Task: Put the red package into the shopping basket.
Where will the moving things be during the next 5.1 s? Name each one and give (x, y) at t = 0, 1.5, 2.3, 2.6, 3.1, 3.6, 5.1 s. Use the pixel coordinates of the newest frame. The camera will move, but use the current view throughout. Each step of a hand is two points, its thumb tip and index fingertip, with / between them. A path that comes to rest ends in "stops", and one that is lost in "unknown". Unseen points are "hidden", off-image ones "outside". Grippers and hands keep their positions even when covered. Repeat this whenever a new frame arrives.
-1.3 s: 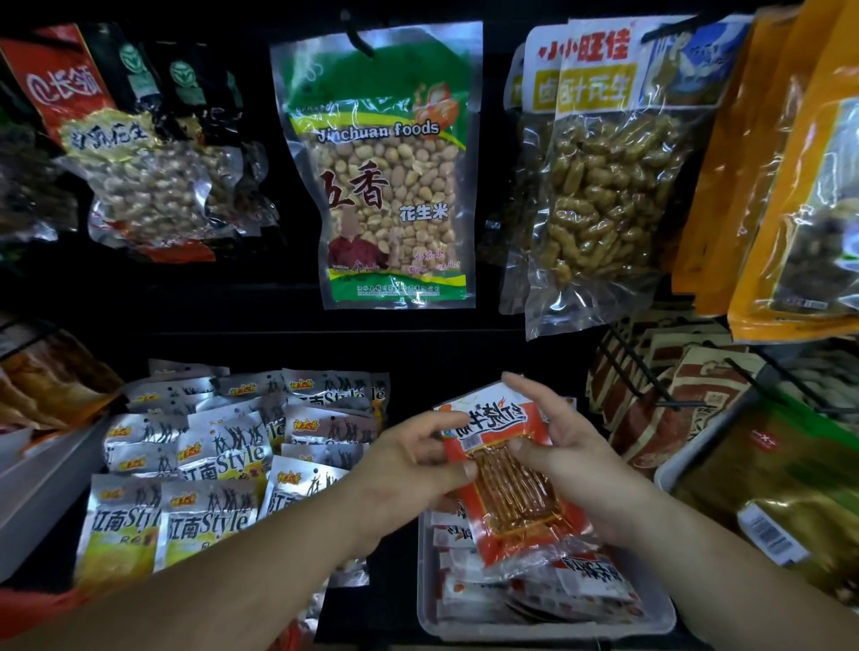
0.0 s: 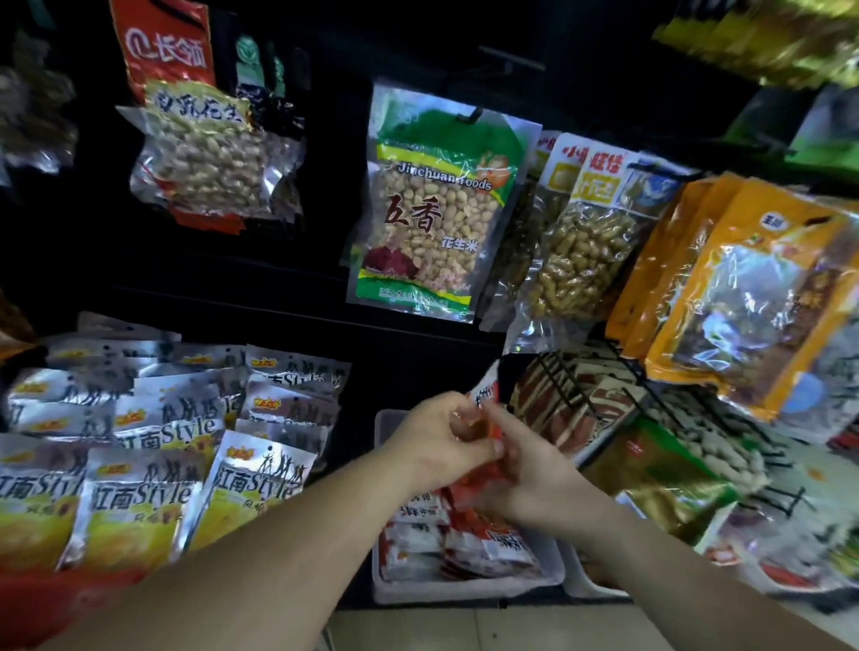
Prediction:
red snack packet: (483, 443) (471, 461) hidden hidden hidden hidden hidden
red snack packet: hidden hidden (477, 450) (479, 456) (499, 477) (517, 441) (527, 434)
left hand: (506, 442)/(490, 418) (441, 454)/(456, 435) (445, 445)/(451, 428) (475, 431)/(477, 426) (494, 437)/(504, 407) (506, 466)/(505, 410) (498, 470)/(505, 419)
right hand: (465, 495)/(467, 398) (474, 454)/(477, 415) (487, 422)/(478, 422) (494, 417)/(511, 409) (516, 440)/(524, 416) (520, 487)/(537, 418) (524, 492)/(553, 414)

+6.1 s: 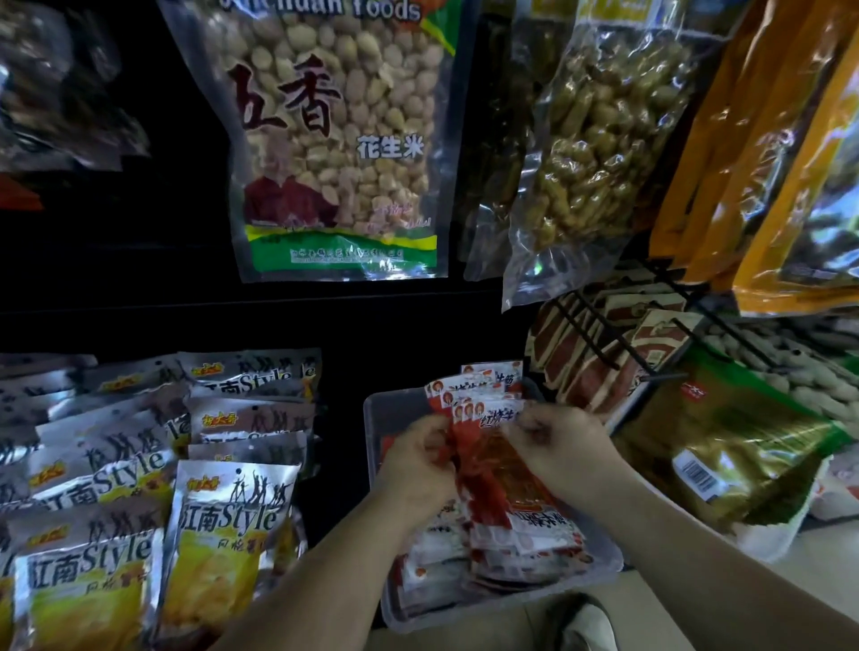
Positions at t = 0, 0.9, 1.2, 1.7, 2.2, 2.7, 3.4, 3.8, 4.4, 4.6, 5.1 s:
red snack packet: (494, 450) (498, 440) (483, 434) hidden hidden hidden hidden hidden hidden hidden hidden
red snack packet: hidden hidden hidden (490, 421) (484, 444) (513, 469) (503, 431) (529, 466) (522, 444) (520, 438) (499, 437)
left hand: (471, 460)/(467, 424) (453, 458)/(463, 430) (440, 450)/(452, 422) (440, 438)/(448, 412) (477, 419)/(464, 409) (472, 425)/(488, 397) (501, 477)/(491, 392) (501, 456)/(511, 433) (523, 509)/(510, 409) (515, 501)/(506, 408) (476, 454)/(491, 433)
right hand: (508, 426)/(530, 452) (488, 434)/(486, 437) (490, 423)/(492, 389) (517, 415)/(507, 415) (509, 410)/(531, 412) (539, 447)/(536, 406) (533, 461)/(540, 401) (545, 435)/(542, 395) (546, 447)/(555, 393) (535, 488)/(538, 403) (525, 448)/(540, 379)

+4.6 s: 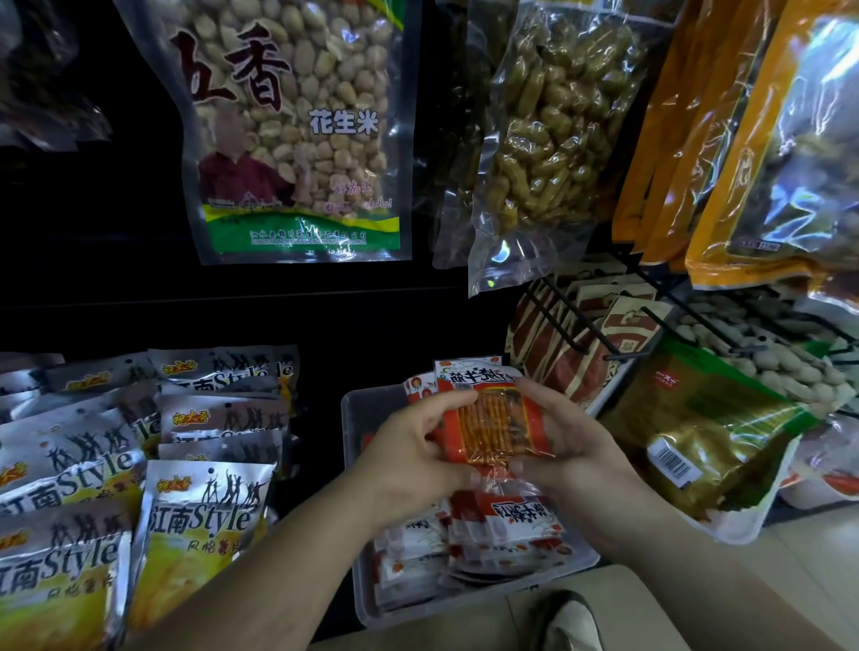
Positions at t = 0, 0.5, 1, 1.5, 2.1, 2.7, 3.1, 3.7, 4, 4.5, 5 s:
red snack packet: (491, 424) (472, 424) (469, 428) (466, 424) hidden hidden hidden hidden hidden hidden hidden
red snack packet: hidden hidden hidden hidden hidden (455, 407) (466, 439) (510, 476) (491, 421) (506, 411) (483, 485)
left hand: (486, 487)/(478, 395) (450, 443)/(464, 421) (436, 451)/(439, 417) (418, 445)/(425, 411) (403, 435)/(409, 403) (414, 426)/(415, 399) (444, 407)/(431, 396) (484, 462)/(480, 371) (471, 480)/(470, 384) (505, 484)/(500, 482) (476, 461)/(476, 390)
right hand: (506, 474)/(510, 389) (498, 435)/(511, 365) (497, 465)/(480, 442) (436, 444)/(437, 455) (457, 413)/(459, 393) (460, 380)/(454, 381) (472, 388)/(498, 388) (523, 445)/(521, 400) (493, 538)/(509, 375) (500, 432)/(491, 371) (514, 456)/(501, 390)

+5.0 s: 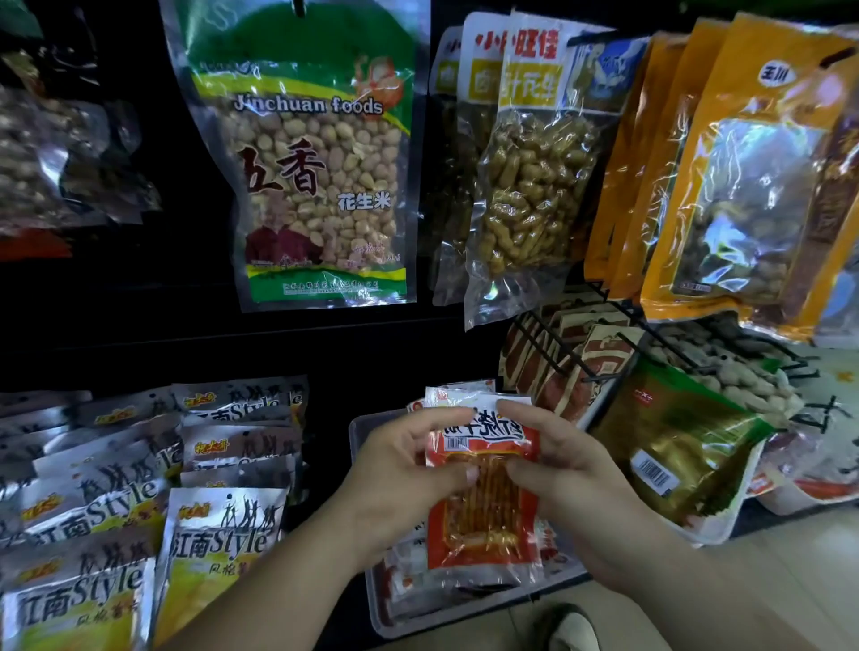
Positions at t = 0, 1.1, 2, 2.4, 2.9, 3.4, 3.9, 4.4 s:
red snack packet: (483, 494) (479, 445) (462, 452) hidden hidden hidden hidden hidden
red snack packet: hidden hidden hidden hidden (455, 425) (452, 426) (449, 483) (463, 478)
left hand: (476, 474)/(474, 412) (459, 456)/(472, 426) (440, 464)/(435, 429) (422, 446)/(417, 419) (410, 443)/(405, 413) (408, 442)/(410, 420) (435, 455)/(434, 425) (446, 458)/(442, 405)
right hand: (509, 468)/(496, 411) (501, 457)/(525, 364) (466, 467)/(461, 475) (451, 437)/(455, 408) (481, 421)/(465, 405) (471, 403)/(458, 398) (462, 425)/(459, 398) (486, 447)/(474, 424)

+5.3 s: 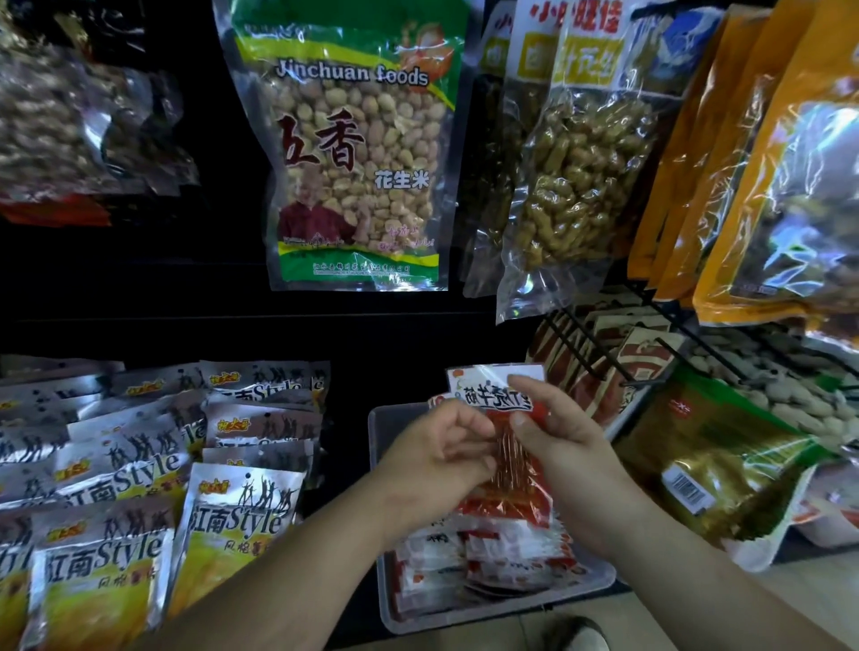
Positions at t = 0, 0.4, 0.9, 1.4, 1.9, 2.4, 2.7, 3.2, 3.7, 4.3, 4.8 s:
red snack packet: (502, 450) (488, 454) (497, 439) (484, 447) (485, 438) (474, 447) hidden hidden hidden hidden hidden
red snack packet: hidden hidden hidden hidden hidden hidden (462, 422) (458, 409) (487, 473) (504, 430) (516, 459)
left hand: (492, 463)/(497, 438) (474, 445)/(472, 394) (493, 488)/(474, 402) (480, 463)/(481, 423) (462, 452)/(458, 422) (464, 446)/(458, 420) (432, 443)/(436, 416) (424, 435)/(433, 411) (479, 449)/(478, 397) (487, 484)/(485, 402) (501, 459)/(501, 440)
right hand: (513, 419)/(507, 384) (509, 439)/(511, 389) (514, 488)/(497, 405) (499, 476)/(497, 385) (497, 425)/(509, 431) (477, 429)/(470, 419) (477, 420)/(466, 396) (471, 390)/(469, 375) (498, 440)/(493, 406) (519, 487)/(520, 405) (544, 434)/(540, 389)

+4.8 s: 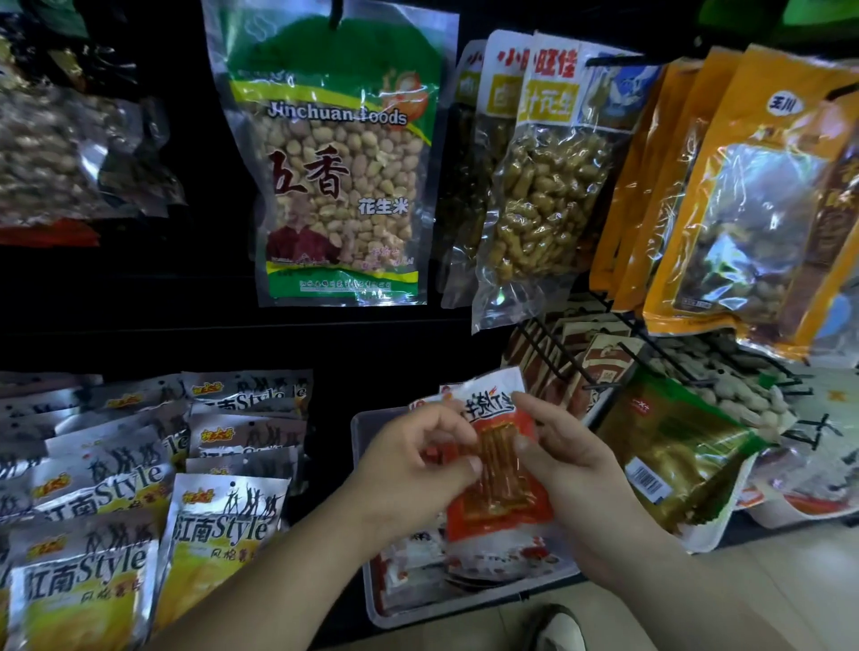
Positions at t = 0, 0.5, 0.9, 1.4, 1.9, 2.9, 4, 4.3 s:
red snack packet: (491, 459) (493, 469) (482, 455) (465, 431) (455, 445) hidden hidden hidden
red snack packet: hidden hidden hidden hidden hidden (446, 426) (476, 449) (456, 440)
left hand: (477, 459)/(478, 442) (478, 479)/(468, 399) (470, 469)/(471, 413) (449, 450)/(459, 417) (406, 456)/(400, 422) (408, 441)/(403, 405) (459, 454)/(458, 396) (448, 479)/(450, 396)
right hand: (516, 434)/(512, 394) (504, 438)/(506, 405) (490, 520)/(501, 397) (489, 476)/(494, 381) (490, 424)/(480, 426) (464, 423)/(466, 418) (482, 456)/(494, 384) (480, 504)/(490, 403)

